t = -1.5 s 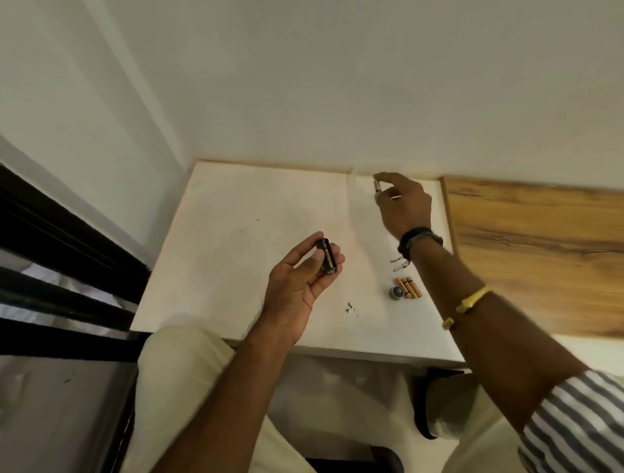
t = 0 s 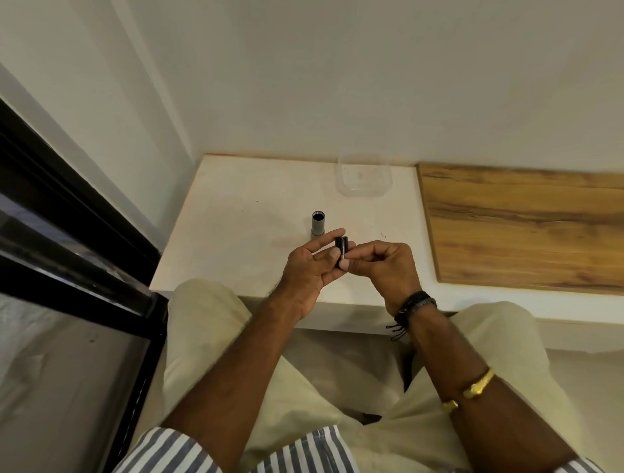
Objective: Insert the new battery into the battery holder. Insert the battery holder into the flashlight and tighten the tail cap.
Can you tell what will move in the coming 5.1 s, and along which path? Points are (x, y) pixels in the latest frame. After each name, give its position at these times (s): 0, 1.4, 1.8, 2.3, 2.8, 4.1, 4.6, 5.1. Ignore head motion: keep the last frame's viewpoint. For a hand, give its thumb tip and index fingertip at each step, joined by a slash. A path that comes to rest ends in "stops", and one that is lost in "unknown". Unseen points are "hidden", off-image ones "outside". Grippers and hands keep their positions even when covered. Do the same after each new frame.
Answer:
black cylindrical battery holder: (341, 250) (357, 246) (359, 239) (361, 242) (358, 243) hidden hidden hidden
silver flashlight body: (318, 223) (318, 223) (323, 229) (329, 245) (338, 251) stops
silver flashlight tail cap: hidden hidden hidden hidden hidden (377, 256) (374, 245) (362, 252)
left hand: (337, 251)/(341, 236) (320, 229)/(305, 210) (325, 230)/(317, 222) (328, 252)/(326, 235) (335, 258)/(335, 240) (338, 263)/(341, 248) (336, 263)/(338, 247) (334, 261)/(339, 244)
right hand: (342, 264)/(346, 256) (360, 244)/(362, 231) (361, 249)/(365, 238) (366, 247)/(372, 232) (360, 247)/(367, 241) (379, 259)/(379, 248) (372, 251)/(374, 238) (362, 260)/(364, 245)

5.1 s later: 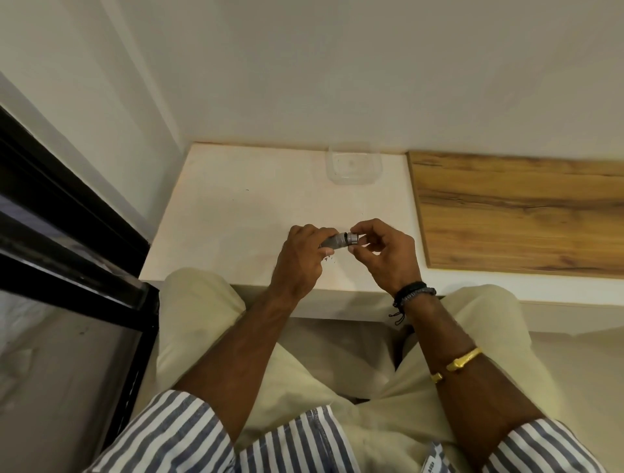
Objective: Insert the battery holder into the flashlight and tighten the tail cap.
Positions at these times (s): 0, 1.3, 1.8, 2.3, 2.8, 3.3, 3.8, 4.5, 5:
left hand: (326, 248)/(330, 231) (327, 251)/(334, 235) (329, 254)/(337, 238) (328, 254)/(335, 237) (326, 254)/(334, 236) (325, 252)/(333, 235) (325, 254)/(332, 237) (323, 257)/(332, 236) (328, 253)/(335, 245)
right hand: (353, 247)/(355, 232) (353, 231)/(357, 247) (354, 231)/(358, 258) (353, 233)/(357, 253) (350, 239)/(353, 247) (352, 243)/(351, 238) (350, 248)/(347, 231) (352, 244)/(348, 233) (351, 237)/(353, 241)

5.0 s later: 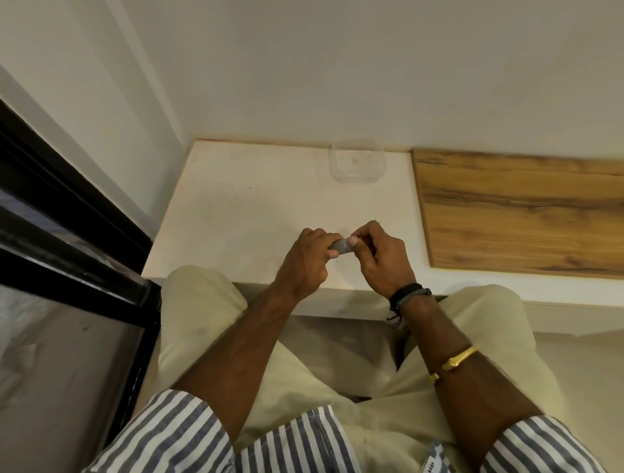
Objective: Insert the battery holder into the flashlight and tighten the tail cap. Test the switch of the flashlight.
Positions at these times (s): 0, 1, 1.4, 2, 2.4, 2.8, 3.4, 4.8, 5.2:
silver flashlight body: (338, 247) (370, 251) (368, 237) (371, 238) (372, 237) (371, 233) (375, 203) (378, 225) (369, 231)
silver flashlight tail cap: (350, 244) (395, 239) (398, 232) (400, 233) (402, 233) (400, 224) (391, 218) (407, 218) (399, 224)
left hand: (330, 251)/(337, 243) (288, 211)/(318, 218) (274, 209)/(303, 216) (273, 207)/(303, 214) (273, 206)/(305, 213) (273, 205)/(305, 213) (258, 205)/(288, 209) (265, 204)/(295, 210) (277, 207)/(304, 213)
right hand: (354, 235)/(355, 239) (394, 230)/(383, 234) (391, 227)/(386, 224) (396, 229)/(388, 226) (398, 229)/(391, 227) (389, 223)/(387, 216) (364, 210)/(377, 194) (392, 214)/(389, 214) (396, 223)/(379, 218)

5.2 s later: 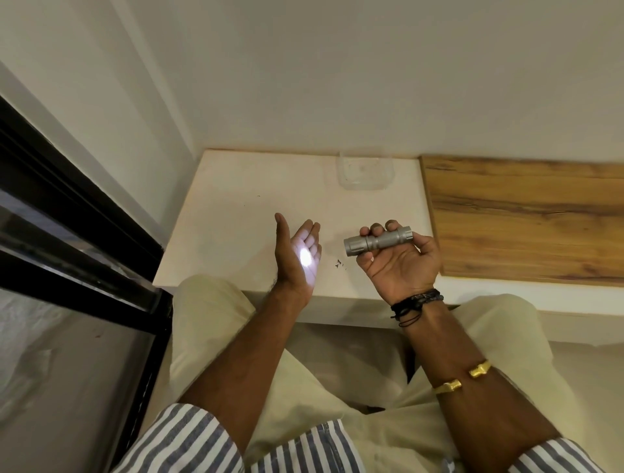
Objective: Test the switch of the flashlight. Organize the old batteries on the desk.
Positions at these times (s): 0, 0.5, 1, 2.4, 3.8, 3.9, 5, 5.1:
silver flashlight body: (377, 241) (373, 243) (349, 230) (303, 147) stops
silver flashlight tail cap: (408, 234) (404, 236) (361, 212) (304, 135) (303, 128) stops
left hand: (285, 217)/(312, 222) (282, 218)/(312, 221) (324, 227)/(321, 218) (299, 145)/(298, 137) (353, 195)/(353, 193) (364, 212)/(364, 209) (390, 241)/(384, 235) (390, 243)/(385, 237)
right hand: (405, 232)/(387, 228) (399, 233)/(384, 229) (343, 238)/(349, 218) (303, 152)/(307, 139) (366, 189)/(365, 182) (383, 203)/(383, 198) (389, 248)/(396, 246) (390, 247)/(396, 245)

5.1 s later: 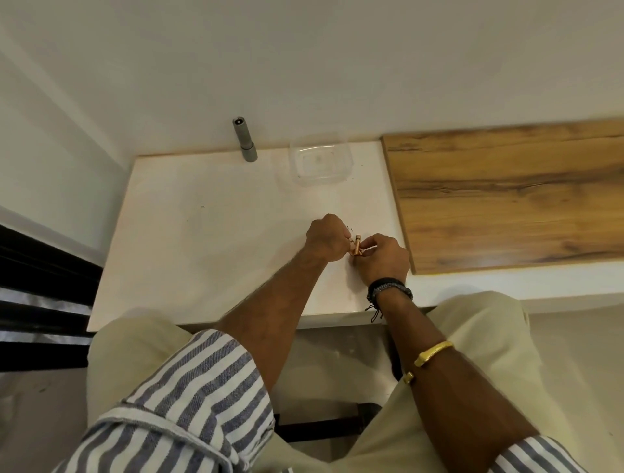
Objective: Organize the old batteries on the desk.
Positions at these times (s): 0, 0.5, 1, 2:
copper-colored AAA battery: (352, 244) (357, 239) (362, 231) (304, 146)
pair of copper-colored AAA batteries: (363, 250) (359, 252) (373, 244) (325, 149)
left hand: (353, 245)/(348, 238) (357, 245)/(350, 245) (362, 231)/(356, 229) (318, 155)/(317, 146)
right hand: (353, 250)/(360, 246) (356, 251)/(357, 250) (374, 249)/(372, 247) (329, 160)/(327, 155)

